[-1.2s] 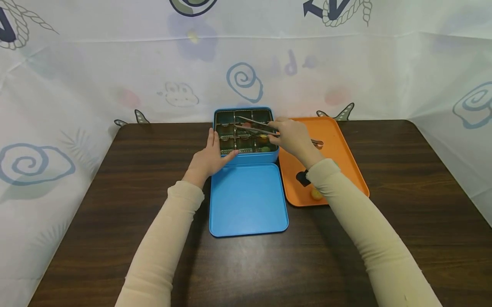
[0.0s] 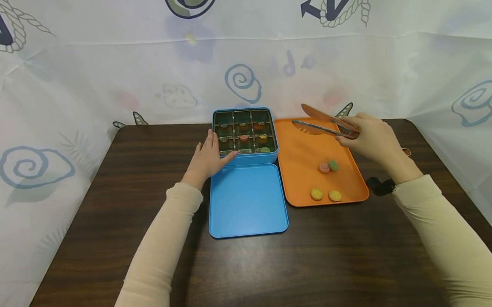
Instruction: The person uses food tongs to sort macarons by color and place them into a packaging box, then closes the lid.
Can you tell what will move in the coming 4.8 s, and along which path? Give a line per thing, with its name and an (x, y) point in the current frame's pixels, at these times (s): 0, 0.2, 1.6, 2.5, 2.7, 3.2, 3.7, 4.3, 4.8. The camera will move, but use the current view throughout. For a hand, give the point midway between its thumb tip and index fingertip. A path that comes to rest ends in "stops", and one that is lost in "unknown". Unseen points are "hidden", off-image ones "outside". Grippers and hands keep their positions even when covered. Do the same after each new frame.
metal food tongs: (346, 130) (355, 140) (375, 167) (372, 165) (373, 165) (369, 151) (343, 134) (299, 127) (284, 137)
green macaron: (333, 165) (333, 165) (333, 165) (332, 160) (332, 159) (330, 142) (302, 126) (262, 122) (251, 135)
right hand: (331, 131) (341, 140) (362, 168) (359, 167) (360, 166) (358, 153) (330, 135) (287, 128) (273, 138)

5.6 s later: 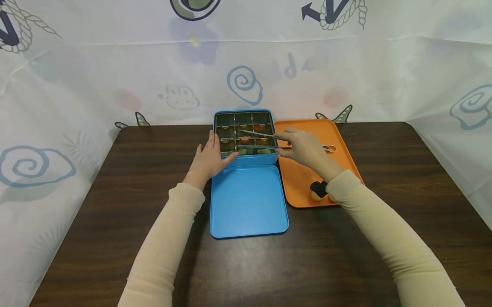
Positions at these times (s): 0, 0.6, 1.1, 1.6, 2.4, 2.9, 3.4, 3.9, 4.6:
metal food tongs: (281, 142) (298, 140) (331, 148) (352, 162) (354, 168) (354, 169) (354, 166) (350, 148) (311, 116)
pink macaron: (319, 164) (319, 164) (319, 164) (319, 164) (319, 164) (320, 164) (319, 161) (316, 141) (281, 109)
right hand: (269, 143) (287, 140) (319, 150) (337, 164) (341, 169) (339, 169) (339, 167) (337, 149) (299, 117)

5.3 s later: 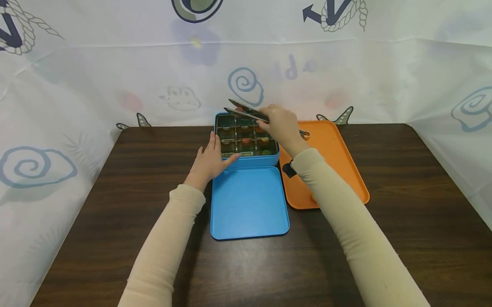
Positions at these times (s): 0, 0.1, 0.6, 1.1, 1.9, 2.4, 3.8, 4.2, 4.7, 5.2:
metal food tongs: (261, 119) (258, 119) (249, 124) (259, 121) (314, 134) (335, 164) (356, 188) (357, 189) (358, 186) (362, 175)
pink macaron: (239, 110) (236, 112) (227, 127) stops
yellow macaron: (317, 197) (317, 197) (317, 197) (317, 197) (317, 197) (317, 197) (317, 197) (316, 194) (317, 191) (317, 176)
right hand: (251, 117) (248, 119) (239, 123) (251, 120) (298, 135) (319, 166) (341, 191) (341, 190) (342, 189) (342, 179)

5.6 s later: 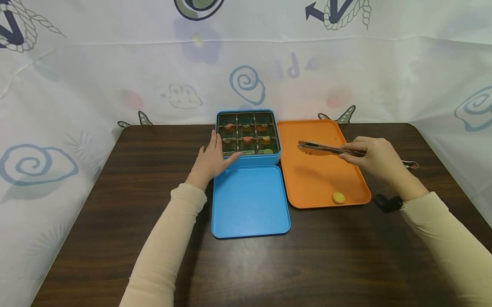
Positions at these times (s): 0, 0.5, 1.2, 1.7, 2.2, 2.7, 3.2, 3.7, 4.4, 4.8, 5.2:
metal food tongs: (352, 153) (314, 129) (263, 124) (254, 133) (253, 131) (269, 117) (312, 121) (350, 148) (378, 184) (381, 192) (383, 192)
yellow macaron: (307, 148) (274, 122) (228, 119) (225, 127) (224, 139) stops
right hand: (334, 154) (299, 130) (251, 125) (242, 133) (241, 131) (258, 115) (296, 121) (332, 150) (362, 185) (363, 192) (364, 194)

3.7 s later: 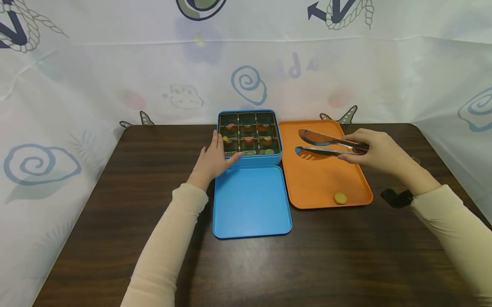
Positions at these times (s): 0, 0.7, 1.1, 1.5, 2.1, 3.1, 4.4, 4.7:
metal food tongs: (352, 148) (380, 184) (383, 192) (385, 192) (383, 193) (379, 187) (310, 142) (283, 136)
yellow macaron: (340, 198) (340, 198) (340, 198) (340, 198) (341, 196) (334, 186) (271, 131) (249, 129)
right hand: (333, 151) (364, 186) (365, 192) (366, 195) (364, 194) (357, 188) (293, 141) (271, 138)

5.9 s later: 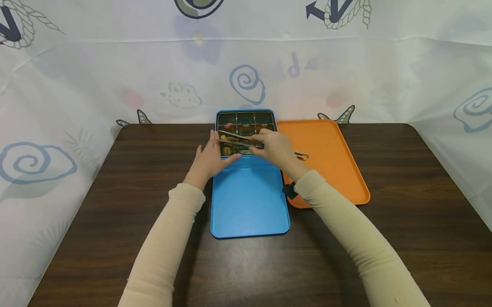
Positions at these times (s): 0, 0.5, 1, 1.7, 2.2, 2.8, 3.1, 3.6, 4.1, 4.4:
metal food tongs: (257, 144) (263, 139) (304, 128) (367, 136) (394, 154) (398, 161) (398, 161) (397, 162) (399, 162) (402, 165)
right hand: (244, 144) (249, 137) (292, 127) (356, 134) (383, 152) (388, 157) (389, 159) (388, 157) (386, 153) (353, 146)

